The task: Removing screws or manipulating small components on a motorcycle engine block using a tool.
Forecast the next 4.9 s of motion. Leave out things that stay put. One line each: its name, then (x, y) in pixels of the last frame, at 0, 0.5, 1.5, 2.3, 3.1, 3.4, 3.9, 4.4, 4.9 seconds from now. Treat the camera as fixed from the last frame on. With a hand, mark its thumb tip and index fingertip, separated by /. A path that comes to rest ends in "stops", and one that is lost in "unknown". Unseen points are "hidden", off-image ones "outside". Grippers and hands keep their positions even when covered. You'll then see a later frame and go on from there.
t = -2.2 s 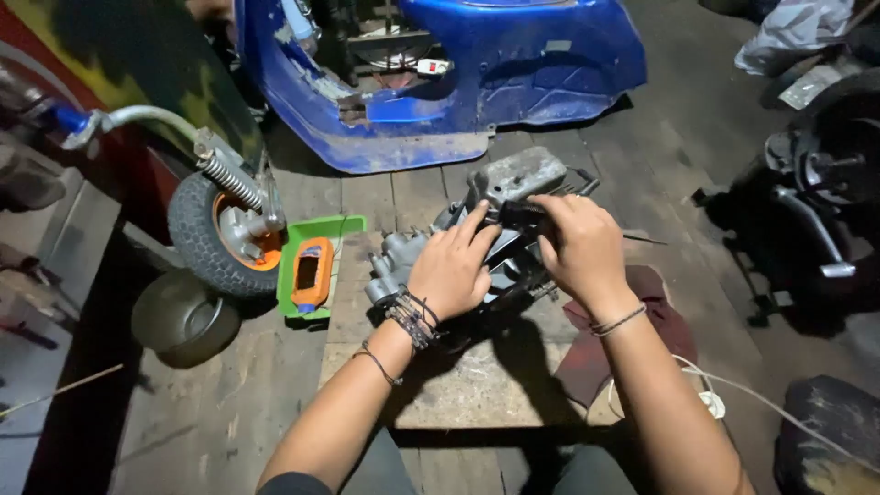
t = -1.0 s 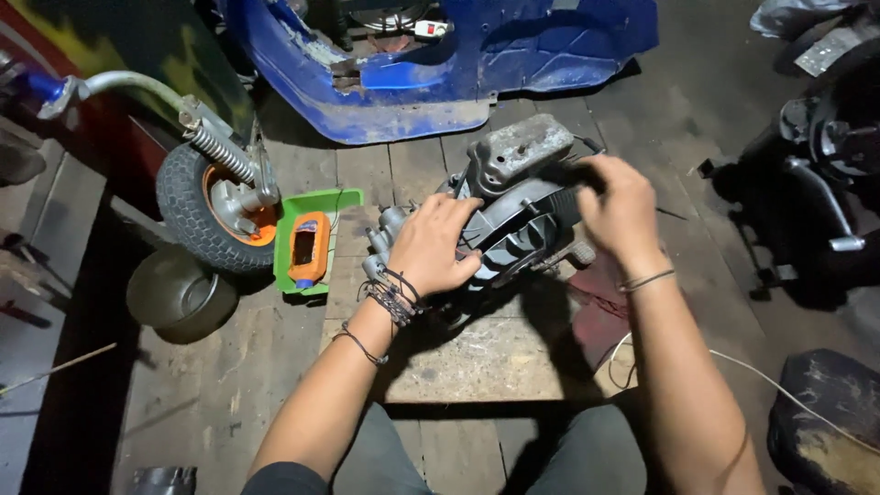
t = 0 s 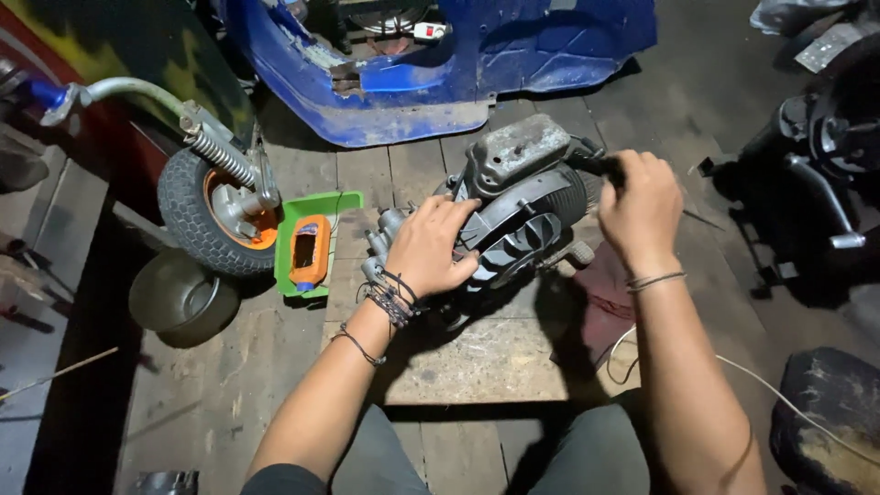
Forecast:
black cleaning brush: (600, 165) (565, 181) (555, 200) (518, 215) (513, 227) (514, 222) (506, 237) (515, 230) (523, 222)
right hand: (612, 190)/(613, 167) (573, 207)/(572, 180) (571, 219)/(567, 199) (537, 243)/(527, 215) (528, 253)/(518, 220) (527, 253)/(521, 215) (527, 263)/(518, 229) (528, 260)/(525, 221) (535, 251)/(534, 216)

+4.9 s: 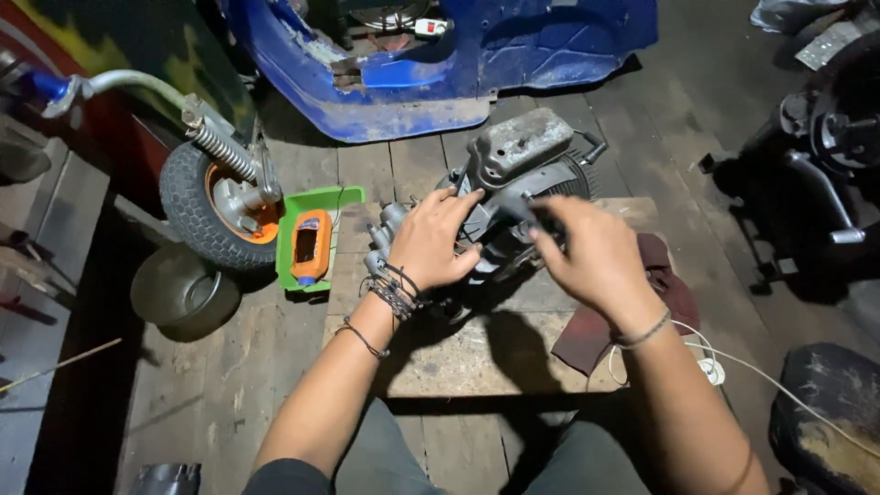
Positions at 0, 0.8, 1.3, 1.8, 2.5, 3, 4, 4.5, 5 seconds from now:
black cleaning brush: (527, 213) (504, 225) (523, 206) (529, 233) (535, 215) (526, 212) (508, 230) (524, 210) (500, 224)
left hand: (476, 250)/(477, 193) (471, 250)/(477, 194) (476, 251)/(477, 195) (475, 248)/(476, 192) (476, 249)/(477, 192) (475, 248)/(478, 189) (473, 250)/(475, 193) (476, 251)/(476, 193) (468, 258)/(465, 210)
right hand: (539, 242)/(537, 207) (516, 244)/(509, 225) (546, 231)/(535, 203) (544, 250)/(537, 236) (565, 247)/(552, 215) (549, 244)/(536, 212) (530, 246)/(524, 233) (545, 239)/(538, 209) (527, 258)/(512, 221)

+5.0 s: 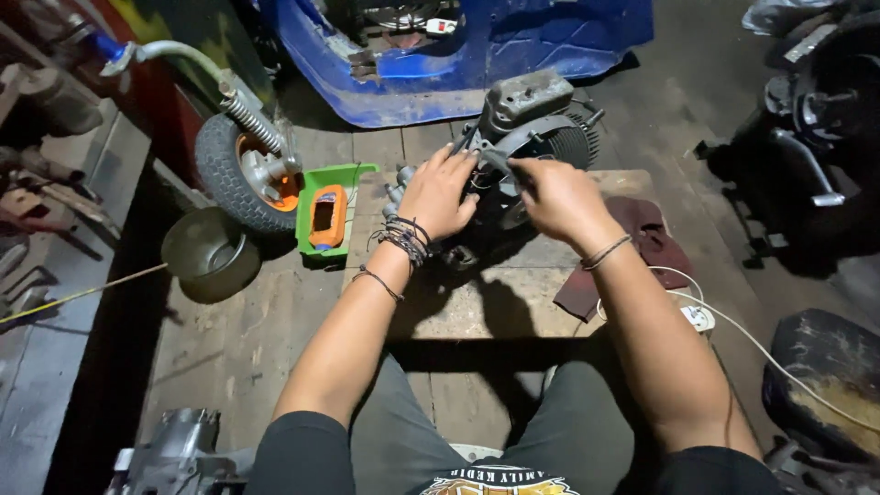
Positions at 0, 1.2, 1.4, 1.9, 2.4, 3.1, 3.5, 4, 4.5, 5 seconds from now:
black cleaning brush: (505, 165) (515, 148) (501, 163) (514, 158) (483, 187) (522, 149) (514, 147) (519, 138) (518, 158) (503, 150)
left hand: (475, 198)/(474, 154) (439, 148)/(444, 156) (443, 148)/(447, 157) (441, 156)/(446, 165) (438, 159)/(443, 165) (468, 172)/(449, 154) (475, 172)/(465, 152) (469, 173)/(467, 157) (464, 164)/(464, 154) (459, 172)/(460, 166)
right hand: (527, 194)/(515, 164) (517, 167)/(528, 148) (513, 185)/(514, 167) (534, 197)/(531, 158) (504, 210)/(496, 189) (534, 169)/(526, 147) (515, 166)/(513, 143) (528, 152)/(523, 133) (520, 180)/(520, 157) (510, 172)/(508, 147)

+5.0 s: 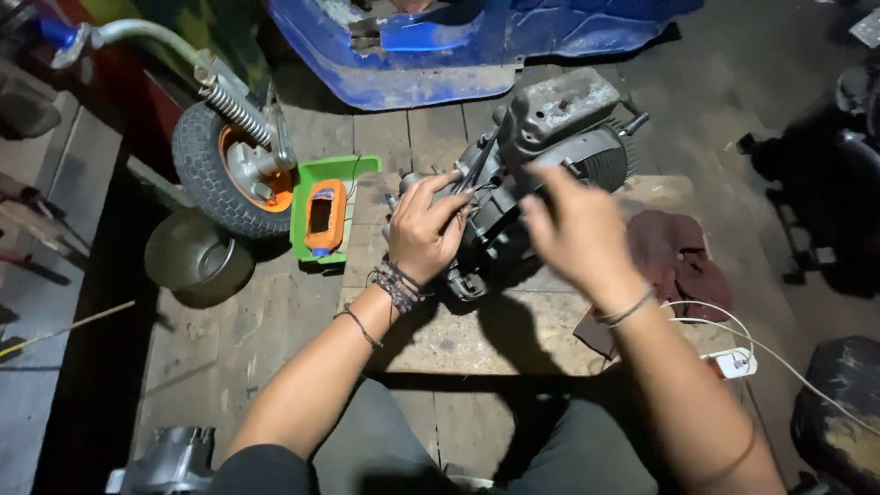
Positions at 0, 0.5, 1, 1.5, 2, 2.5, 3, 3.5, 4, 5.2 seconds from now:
black cleaning brush: (524, 180) (489, 208) (502, 199) (493, 208) (513, 194) (518, 191) (515, 214) (501, 218) (545, 167) (517, 209)
left hand: (469, 203)/(471, 195) (483, 227)/(467, 205) (469, 217)/(461, 169) (474, 215)/(470, 171) (467, 212)/(462, 173) (471, 215)/(461, 167) (464, 209)/(451, 163) (462, 193)/(462, 168) (458, 192)/(464, 171) (469, 212)/(457, 163)
right hand: (533, 208)/(530, 175) (507, 241)/(498, 200) (516, 230)/(507, 201) (509, 243)/(498, 202) (522, 226)/(511, 194) (524, 225)/(522, 185) (535, 245)/(520, 211) (529, 250)/(509, 212) (556, 210)/(550, 168) (529, 242)/(513, 208)

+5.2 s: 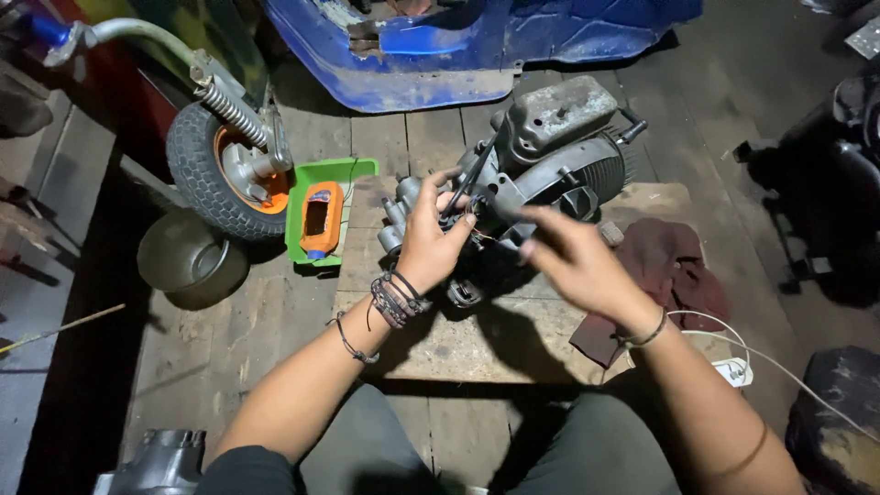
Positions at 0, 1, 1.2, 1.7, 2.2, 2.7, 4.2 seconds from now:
black cleaning brush: (517, 219) (492, 223) (533, 200) (490, 235) (528, 187) (493, 234) (526, 207)
left hand: (468, 220)/(457, 171) (466, 218)/(456, 171) (466, 220)/(456, 171) (468, 213)/(456, 168) (463, 217)/(455, 172) (444, 210)/(455, 179) (460, 202)/(465, 177)
right hand: (528, 252)/(513, 217) (518, 257)/(499, 215) (546, 231)/(531, 195) (525, 264)/(497, 230) (550, 219)/(535, 191) (526, 260)/(509, 234) (567, 251)/(550, 207)

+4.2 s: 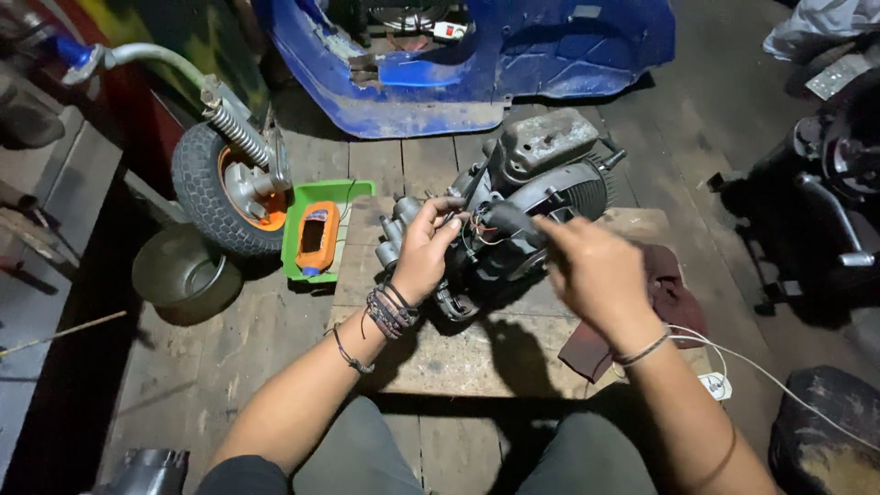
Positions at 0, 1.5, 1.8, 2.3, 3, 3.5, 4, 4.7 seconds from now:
black cleaning brush: (518, 226) (526, 226) (546, 207) (512, 237) (507, 243) (489, 268) (485, 262) (491, 259)
left hand: (456, 221)/(460, 198) (485, 255)/(480, 234) (487, 255)/(482, 234) (487, 258)/(477, 236) (482, 253)/(474, 241) (466, 238)/(460, 234) (459, 232)/(458, 207) (450, 221)/(457, 203)
right hand: (558, 266)/(540, 225) (553, 264)/(541, 228) (570, 251)/(558, 206) (547, 266)/(523, 233) (539, 279)/(521, 236) (524, 302)/(502, 266) (514, 296)/(497, 253) (498, 290)/(493, 244)

